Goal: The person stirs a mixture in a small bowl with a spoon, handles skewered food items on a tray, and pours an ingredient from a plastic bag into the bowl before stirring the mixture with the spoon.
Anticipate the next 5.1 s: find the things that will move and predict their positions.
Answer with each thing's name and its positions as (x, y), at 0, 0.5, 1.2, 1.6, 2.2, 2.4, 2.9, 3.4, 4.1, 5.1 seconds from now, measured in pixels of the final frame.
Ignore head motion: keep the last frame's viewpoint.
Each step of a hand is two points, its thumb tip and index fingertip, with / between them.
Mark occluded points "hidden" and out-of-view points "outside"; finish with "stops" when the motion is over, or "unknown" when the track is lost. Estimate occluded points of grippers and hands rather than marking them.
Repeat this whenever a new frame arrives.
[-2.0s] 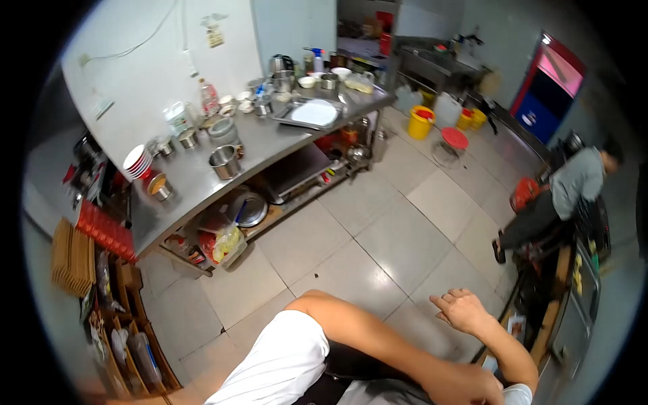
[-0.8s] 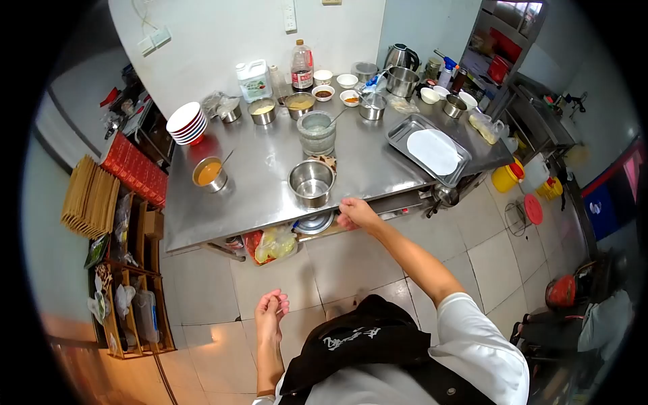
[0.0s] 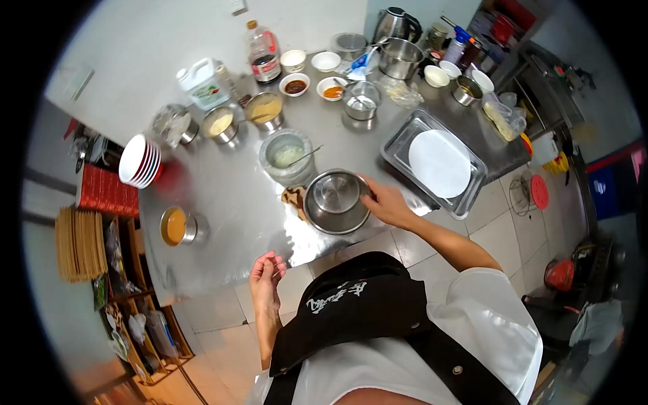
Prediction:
empty steel pot: (336, 200) (393, 157) (458, 103) (447, 102) stops
grey stone mortar: (287, 157) (287, 157) (287, 157) (287, 157) (290, 158) (287, 156) (264, 148) stops
metal stirring spoon: (186, 220) (186, 220) (186, 220) (186, 220) (186, 220) (186, 220) (186, 220) (178, 222) (175, 241) (175, 250)
left hand: (267, 259)/(272, 255) (277, 222)/(284, 219) (249, 255)/(254, 252) unknown
right hand: (364, 199)/(359, 174) (418, 163)/(419, 146) (460, 112)/(458, 113) (449, 112)/(445, 113) (307, 174)/(304, 156) (305, 174)/(302, 158) (269, 178)/(278, 158) (169, 215)/(175, 218) (173, 252)/(170, 246) (176, 259)/(171, 257)

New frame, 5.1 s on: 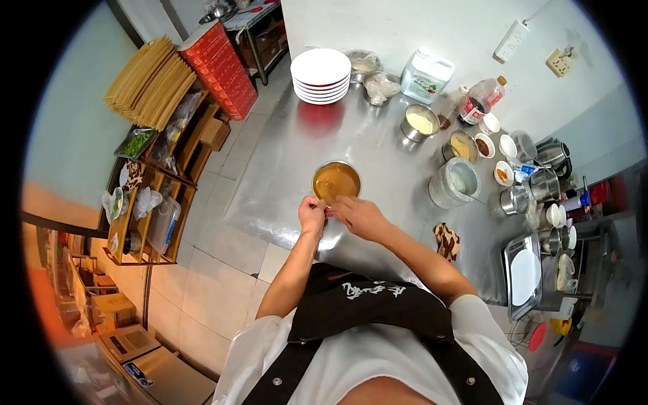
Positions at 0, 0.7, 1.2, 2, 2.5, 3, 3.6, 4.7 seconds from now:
metal stirring spoon: (332, 201) (339, 193) (345, 192) (344, 195) (343, 192) (342, 192) (346, 182) (348, 196)
right hand: (341, 217)/(336, 209) (350, 215)/(348, 210) (353, 210)/(350, 205) (351, 218)/(349, 214) (350, 209)/(350, 208) (350, 205)/(350, 204) (353, 197)/(352, 196) (358, 203)/(357, 202)

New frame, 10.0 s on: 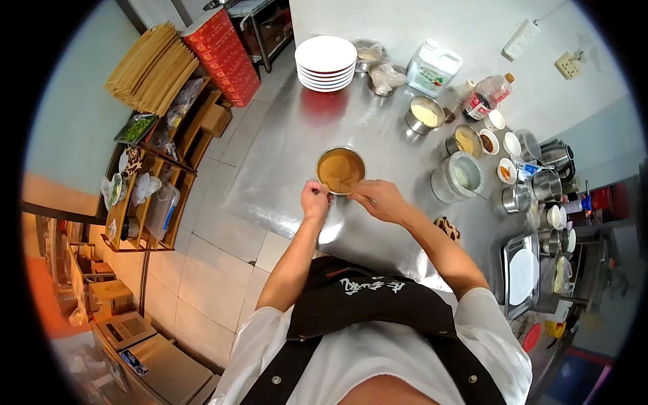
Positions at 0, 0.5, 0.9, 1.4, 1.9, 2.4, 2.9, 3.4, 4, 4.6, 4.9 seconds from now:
metal stirring spoon: (348, 185) (346, 185) (349, 185) (344, 187) (333, 179) (336, 184) (347, 187) (354, 189) hidden hidden hidden
left hand: (326, 184)/(322, 188) (326, 184)/(322, 188) (326, 184)/(322, 188) (326, 185)/(322, 189) (324, 184)/(323, 188) (241, 278)/(241, 279) (312, 382)/(314, 381) (317, 400)/(319, 399) outside outside outside
right hand: (356, 195)/(356, 195) (356, 195)/(356, 194) (360, 196)/(359, 195) (354, 194)/(354, 195) (348, 190)/(346, 190) (347, 197)/(346, 193) (353, 193)/(352, 185) (348, 190)/(346, 194) (251, 377)/(249, 374) outside outside

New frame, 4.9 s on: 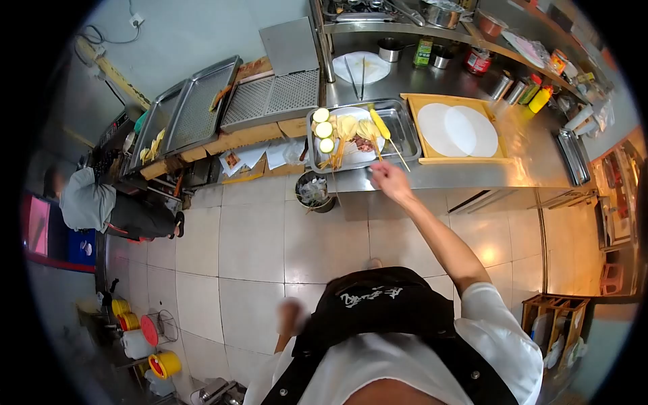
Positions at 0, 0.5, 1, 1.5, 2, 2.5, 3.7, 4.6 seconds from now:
bunch of skewered yellow slices: (368, 132) (364, 128) (363, 122) (356, 131) (353, 132) (350, 131) (357, 133) (350, 132)
left hand: (300, 305)/(297, 305) (294, 309)/(290, 307) (269, 255)/(270, 256) (274, 281)/(275, 282) (290, 318)/(290, 317) (247, 287)/(248, 288) (262, 309)/(262, 312) (237, 272)/(239, 273)
right hand: (374, 171)/(373, 169) (345, 145)/(348, 150) (363, 143)/(366, 145) (374, 148)/(379, 139) (368, 155)/(370, 144) (355, 154)/(361, 146) stops

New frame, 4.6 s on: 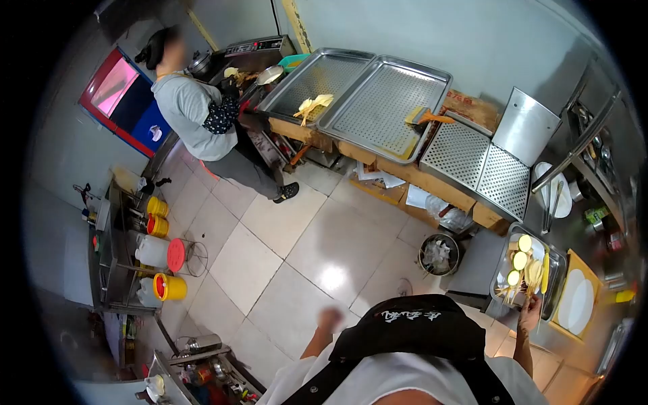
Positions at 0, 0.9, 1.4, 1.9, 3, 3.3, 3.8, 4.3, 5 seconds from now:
bunch of skewered yellow slices: (534, 275) (537, 275) (540, 276) (549, 288) hidden hidden hidden hidden hidden
left hand: (336, 307)/(336, 308) (346, 314)/(342, 312) (365, 321)/(364, 319) (386, 337)/(384, 332) (521, 358)/(517, 359) (539, 366)/(537, 366) (546, 381)/(545, 380) (536, 395)/(534, 395) outside
right hand: (529, 298)/(534, 296) (529, 301)/(535, 298) (531, 302)/(536, 300) (533, 316)/(543, 308) outside outside outside outside outside

